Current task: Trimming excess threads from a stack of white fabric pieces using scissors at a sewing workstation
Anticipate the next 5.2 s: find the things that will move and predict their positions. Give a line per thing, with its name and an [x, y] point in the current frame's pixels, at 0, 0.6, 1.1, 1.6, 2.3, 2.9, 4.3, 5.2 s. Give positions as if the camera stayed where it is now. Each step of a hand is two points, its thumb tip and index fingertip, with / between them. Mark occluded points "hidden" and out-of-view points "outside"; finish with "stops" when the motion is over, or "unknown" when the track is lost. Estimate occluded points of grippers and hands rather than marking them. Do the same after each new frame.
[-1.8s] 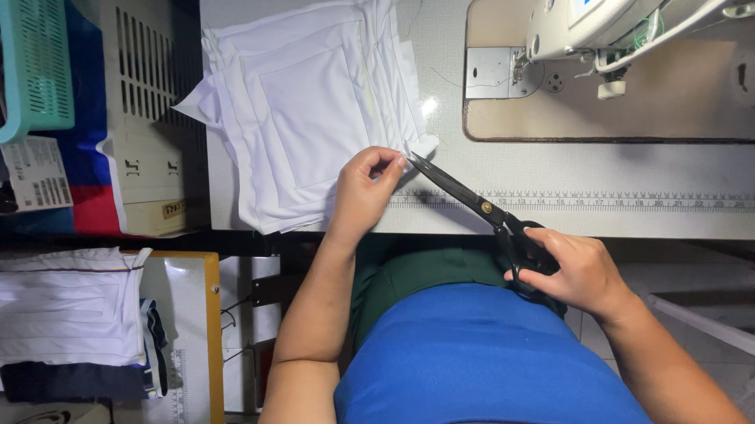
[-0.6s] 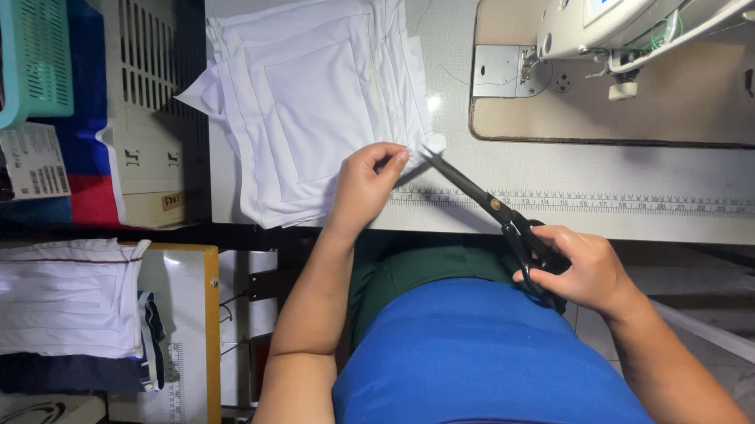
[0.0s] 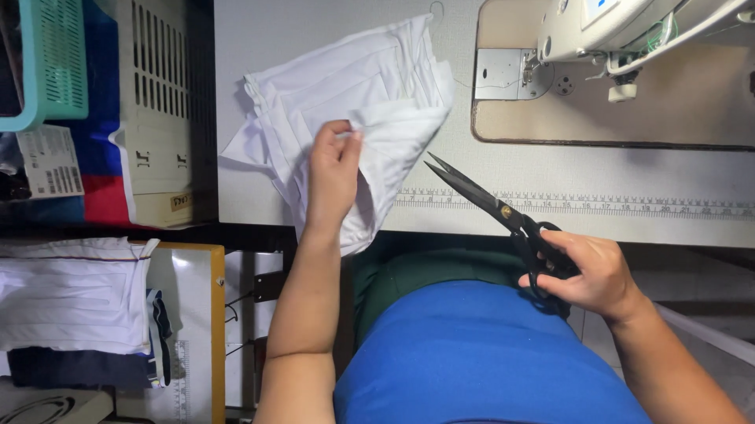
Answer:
black tailor's scissors: [507, 214] [484, 216] [470, 243] [440, 233] [432, 231] [450, 217] [531, 246] [494, 227]
stack of white fabric pieces: [348, 124] [338, 123] [337, 125] [328, 125] [327, 127] [328, 132] [352, 133] [355, 136]
left hand: [357, 136]/[358, 133] [359, 157]/[358, 146] [361, 161]/[355, 163] [354, 163]/[347, 162] [353, 167]/[345, 168] [328, 198]/[322, 202] [437, 184]/[433, 184] [417, 170]/[416, 173]
right hand: [524, 281]/[548, 236] [510, 278]/[526, 236] [522, 282]/[501, 271] [509, 255]/[482, 269] [502, 245]/[466, 261] [519, 250]/[487, 258] [585, 305]/[559, 282] [539, 281]/[544, 242]

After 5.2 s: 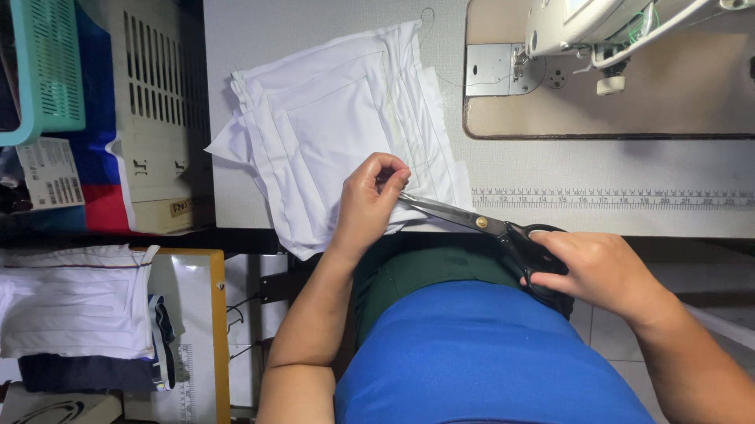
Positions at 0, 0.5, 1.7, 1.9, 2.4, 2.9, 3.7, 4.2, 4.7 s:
black tailor's scissors: [488, 225] [494, 220] [524, 194] [531, 201] [490, 225] [478, 194] [481, 187] [503, 186] [516, 189]
stack of white fabric pieces: [340, 139] [337, 139] [281, 139] [278, 139] [276, 138] [271, 139] [267, 138] [269, 139] [284, 140]
left hand: [405, 171]/[404, 174] [392, 182]/[392, 184] [387, 160]/[391, 147] [397, 144]/[405, 139] [391, 123]/[395, 122] [400, 119]/[401, 116] [400, 118]/[401, 123] [392, 120]/[396, 121] [425, 142]/[420, 142]
right hand: [535, 278]/[538, 238] [541, 269]/[544, 234] [552, 258]/[569, 222] [557, 265]/[574, 229] [527, 285]/[519, 262] [502, 258]/[516, 223] [512, 247]/[527, 211] [523, 250]/[542, 217] [532, 258]/[551, 225]

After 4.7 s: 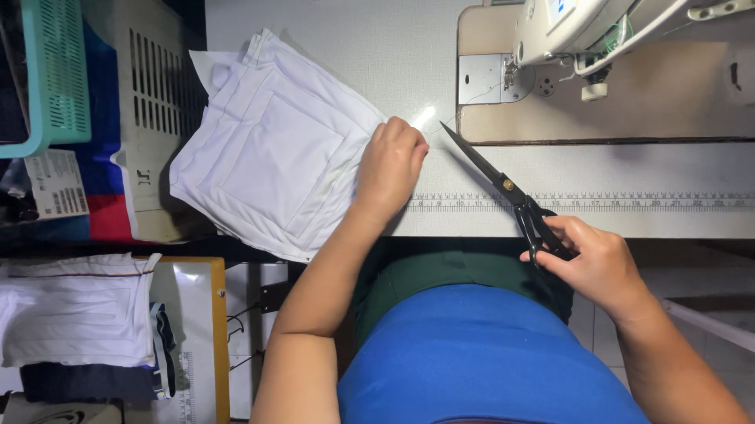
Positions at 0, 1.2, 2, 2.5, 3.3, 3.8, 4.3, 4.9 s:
black tailor's scissors: [512, 191] [538, 195] [384, 214] [374, 210] [366, 202] [430, 174] [402, 222] [332, 247]
stack of white fabric pieces: [285, 146] [358, 172] [328, 164] [324, 163] [321, 163] [323, 164] [329, 164] [319, 161]
left hand: [422, 146]/[417, 147] [343, 90]/[353, 86] [278, 185]/[276, 188] [253, 179]/[256, 184] [254, 193]/[254, 197] [251, 201]/[248, 187] [259, 200]/[250, 187] [238, 198]/[236, 200]
right hand: [530, 258]/[547, 226] [537, 270]/[567, 225] [428, 261]/[429, 225] [417, 255]/[418, 218] [413, 244]/[410, 212] [457, 228]/[466, 197] [445, 272]/[436, 238] [371, 265]/[381, 274]

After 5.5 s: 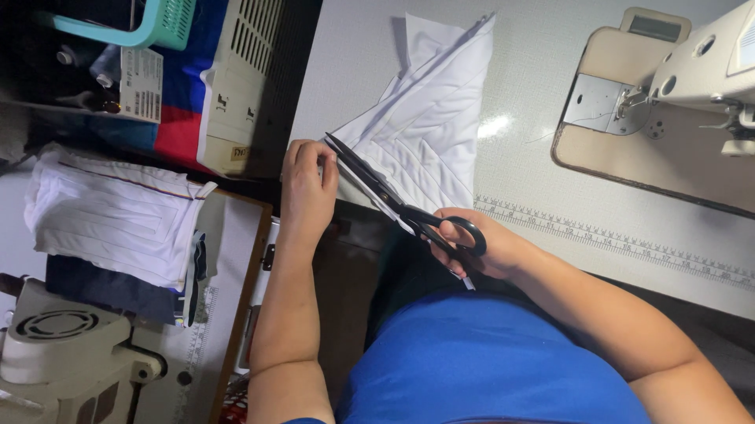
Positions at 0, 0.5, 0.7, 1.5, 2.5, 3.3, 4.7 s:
black tailor's scissors: [399, 206] [429, 198] [439, 192] [417, 220] [433, 209] [659, 218] [619, 209]
stack of white fabric pieces: [422, 135] [422, 135] [422, 135] [422, 136] [421, 137] [469, 150] [442, 159]
left hand: [331, 158]/[329, 162] [334, 207]/[322, 229] [327, 171]/[325, 167] [336, 152]/[334, 159] [307, 170]/[304, 181] [525, 203]/[538, 167] [551, 110]/[555, 105]
right hand: [440, 221]/[433, 243] [467, 241]/[456, 238] [484, 245]/[469, 236] [456, 242]/[450, 256] [470, 251]/[461, 246] [690, 322]/[651, 266] [612, 283]/[652, 251]

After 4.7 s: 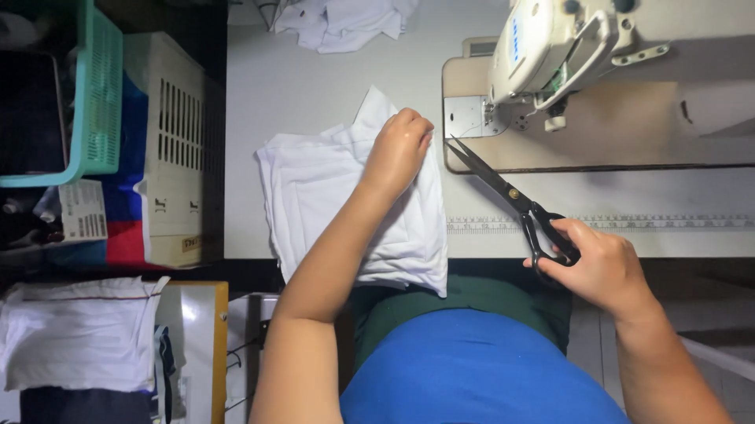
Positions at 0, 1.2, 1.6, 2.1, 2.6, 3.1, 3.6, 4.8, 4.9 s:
black tailor's scissors: [518, 198] [497, 175] [500, 177] [505, 172] [504, 170] [502, 175] [510, 176] [533, 169] [530, 171]
stack of white fabric pieces: [356, 200] [351, 197] [351, 197] [352, 196] [352, 196] [353, 196] [353, 203] [366, 186] [382, 182]
left hand: [426, 137]/[428, 131] [418, 127]/[417, 130] [419, 124]/[418, 127] [421, 122]/[420, 124] [420, 121]/[420, 124] [420, 119]/[421, 123] [402, 124]/[405, 130] [332, 204]/[339, 196] [314, 198]/[316, 182]
right hand: [536, 264]/[557, 226] [528, 230]/[539, 196] [532, 233]/[543, 199] [536, 229]/[549, 195] [535, 227]/[546, 193] [531, 231]/[544, 197] [536, 234]/[552, 200] [525, 226]/[558, 200] [523, 227]/[557, 200]

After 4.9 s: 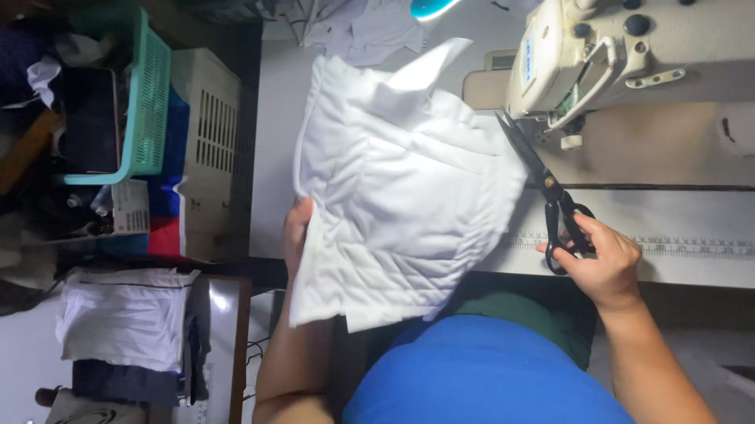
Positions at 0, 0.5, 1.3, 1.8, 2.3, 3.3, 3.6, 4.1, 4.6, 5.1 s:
black tailor's scissors: [551, 186] [552, 184] [526, 191] [401, 194] [390, 181] [388, 176] [389, 177] [385, 176] stops
stack of white fabric pieces: [399, 191] [427, 196] [424, 198] [423, 198] stops
left hand: [331, 205]/[334, 189] [376, 211]/[366, 173] [343, 120]/[346, 117] [338, 119]/[336, 117] [336, 118]/[339, 112] [340, 114]/[340, 117] [344, 119]/[342, 120] [343, 115]/[340, 116] [337, 113]/[336, 114] [328, 108]/[328, 110]
right hand: [541, 243]/[578, 218] [540, 242]/[577, 216] [527, 248]/[558, 215] [438, 213]/[430, 227] [430, 194]/[411, 221] [430, 184]/[405, 211] [434, 187]/[407, 214] [428, 185]/[404, 210] [418, 191]/[402, 209] [420, 187]/[402, 210]

